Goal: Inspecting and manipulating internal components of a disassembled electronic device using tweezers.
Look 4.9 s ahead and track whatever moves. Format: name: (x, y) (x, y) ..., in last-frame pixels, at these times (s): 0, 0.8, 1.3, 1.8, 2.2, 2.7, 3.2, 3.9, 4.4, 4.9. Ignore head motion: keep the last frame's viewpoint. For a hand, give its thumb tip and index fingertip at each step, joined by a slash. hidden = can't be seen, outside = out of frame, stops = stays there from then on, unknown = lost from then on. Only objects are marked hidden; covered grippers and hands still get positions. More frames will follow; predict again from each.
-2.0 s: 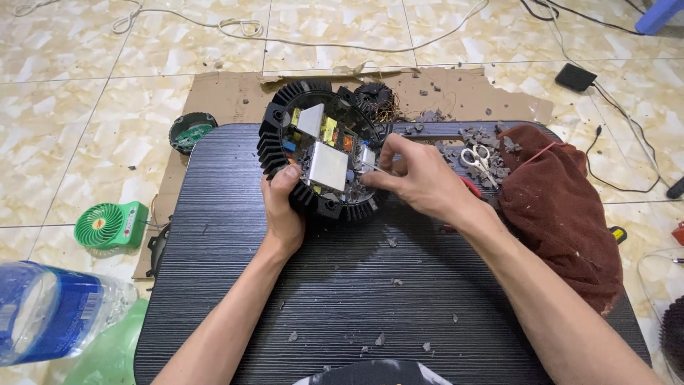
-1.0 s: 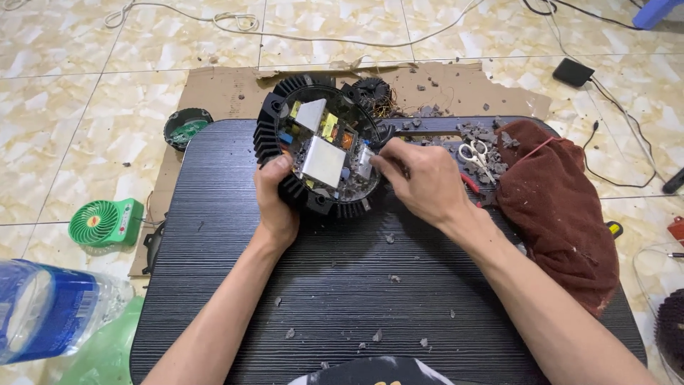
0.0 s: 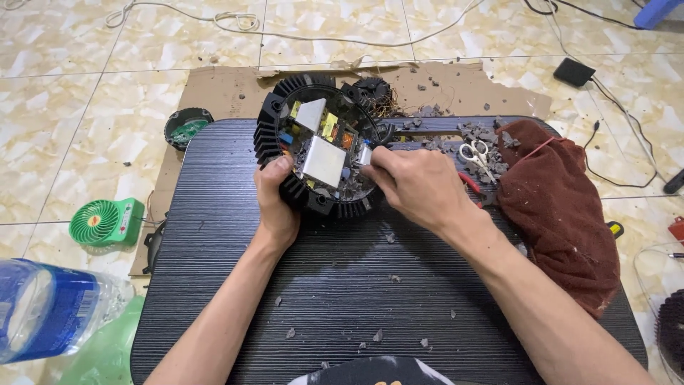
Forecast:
round black finned housing with circuit board: (320, 145) (322, 145) (322, 138) (324, 132) (329, 128) (332, 129) (330, 131) stops
metal tweezers: hidden hidden (389, 167) (376, 163) (374, 159) (369, 160) (371, 160) (383, 158) (368, 164) (369, 166)
left hand: (286, 166)/(293, 160) (284, 161)/(298, 159) (269, 126)/(295, 128) (341, 162)/(293, 136) (313, 159)/(289, 129) (329, 167)/(292, 128) (326, 174)/(280, 131) (321, 171)/(273, 132) (321, 171)/(270, 136) (322, 171)/(275, 134)
right hand: (372, 170)/(378, 174) (408, 141)/(409, 154) (379, 168)/(391, 155) (374, 169)/(375, 166) (377, 166)/(374, 163) (371, 161)/(376, 167) (377, 161)/(379, 167) (387, 163)/(388, 159) (375, 170)/(373, 167) (375, 171)/(373, 170)

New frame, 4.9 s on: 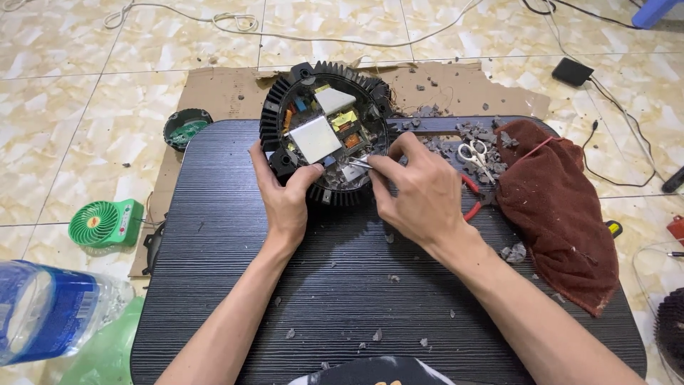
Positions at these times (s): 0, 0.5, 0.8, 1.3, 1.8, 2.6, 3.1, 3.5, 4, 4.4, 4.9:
left hand: (321, 171)/(274, 134) (316, 176)/(273, 138) (320, 177)/(271, 140) (320, 179)/(273, 142) (312, 178)/(273, 142) (311, 182)/(271, 143) (318, 181)/(279, 141) (319, 180)/(277, 141) (317, 186)/(274, 146) (321, 182)/(279, 140) (315, 185)/(273, 147)

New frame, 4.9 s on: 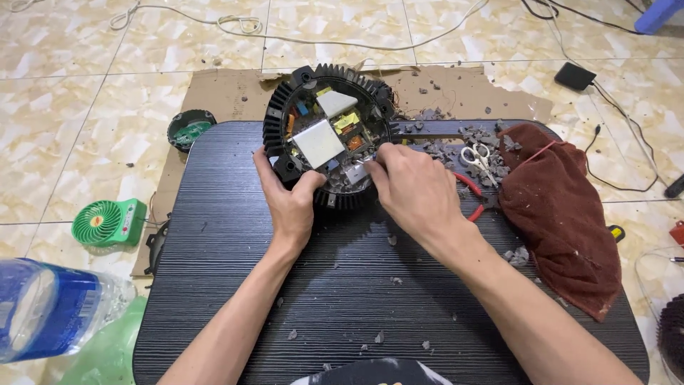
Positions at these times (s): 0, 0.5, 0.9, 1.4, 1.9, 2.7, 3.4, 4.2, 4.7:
metal tweezers: (369, 159) (369, 156) (387, 152) (410, 147) (415, 148) (411, 149) (429, 137) (418, 148) (406, 154)
left hand: (318, 186)/(277, 148) (320, 184)/(280, 144) (316, 179)/(277, 143) (309, 173)/(279, 137) (304, 171)/(276, 128) (301, 175)/(273, 123) (301, 176)/(271, 125) (304, 173)/(273, 120) (309, 172)/(279, 123)
right hand: (374, 166)/(380, 170) (368, 165)/(380, 173) (384, 159)/(392, 165) (425, 157)/(407, 136) (430, 140)/(410, 136) (407, 144)/(404, 140) (429, 128)/(425, 130) (404, 143)/(404, 139) (388, 152)/(390, 149)

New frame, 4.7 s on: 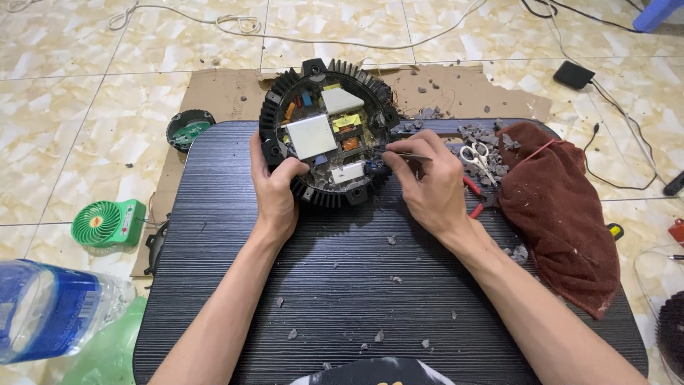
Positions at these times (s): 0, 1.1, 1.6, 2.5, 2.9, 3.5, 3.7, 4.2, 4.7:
right hand: (386, 152)/(388, 149) (392, 152)/(394, 150) (400, 146)/(400, 145) (387, 146)/(394, 150) (389, 147)/(394, 151) (397, 143)/(400, 149) (385, 149)/(392, 153) (391, 145)/(394, 150) (392, 145)/(392, 153)

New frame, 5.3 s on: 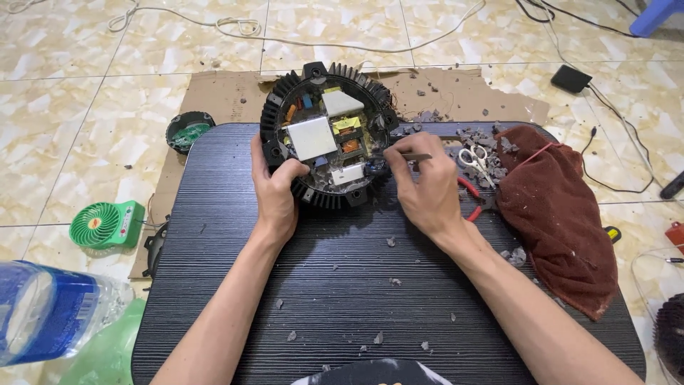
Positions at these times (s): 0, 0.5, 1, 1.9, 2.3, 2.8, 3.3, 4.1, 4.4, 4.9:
metal tweezers: (401, 156) (419, 154) (404, 154) (420, 152) (400, 163) (384, 169) (388, 161) (375, 172) (362, 187) (370, 167)
left hand: (303, 173)/(276, 126) (302, 173)/(276, 131) (301, 174)/(274, 129) (297, 174)/(271, 131) (299, 173)/(272, 130) (305, 170)/(295, 154) (306, 171)/(295, 156) (322, 173)/(300, 142) (329, 171)/(298, 140) (328, 173)/(298, 141)
right hand: (389, 150)/(394, 155) (405, 144)/(405, 148) (387, 149)/(391, 151) (410, 140)/(407, 143) (383, 160)/(385, 159) (369, 161)/(372, 166) (375, 151)/(374, 161) (354, 164)/(356, 170) (344, 179)/(349, 179) (360, 162)/(362, 167)

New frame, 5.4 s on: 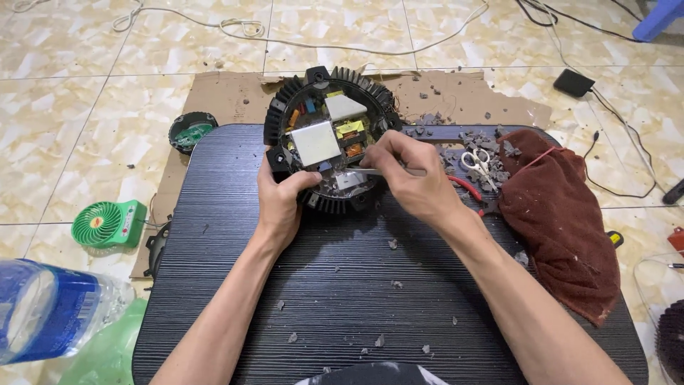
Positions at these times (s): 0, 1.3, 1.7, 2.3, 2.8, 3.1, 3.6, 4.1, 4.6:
round black finned housing with circuit board: (332, 140) (331, 138) (334, 143) (338, 141) (340, 139) (345, 139) (348, 146) (352, 146) (356, 144)
metal tweezers: (383, 172) (382, 176) (389, 169) (378, 189) (391, 174) (400, 167) (395, 171) (385, 180) (383, 185)
left hand: (323, 176)/(299, 150) (326, 176)/(294, 144) (326, 177)/(300, 149) (334, 175)/(304, 145) (333, 179)/(301, 147) (336, 177)/(310, 143) (323, 177)/(313, 144) (328, 170)/(318, 143) (342, 169)/(329, 138)
right hand: (363, 147)/(366, 168) (363, 169)/(373, 186) (368, 157)/(378, 177) (350, 179)/(366, 189) (370, 167)/(379, 185) (368, 156)/(379, 177) (367, 158)/(373, 177) (361, 180)/(367, 194) (363, 177)/(369, 193)

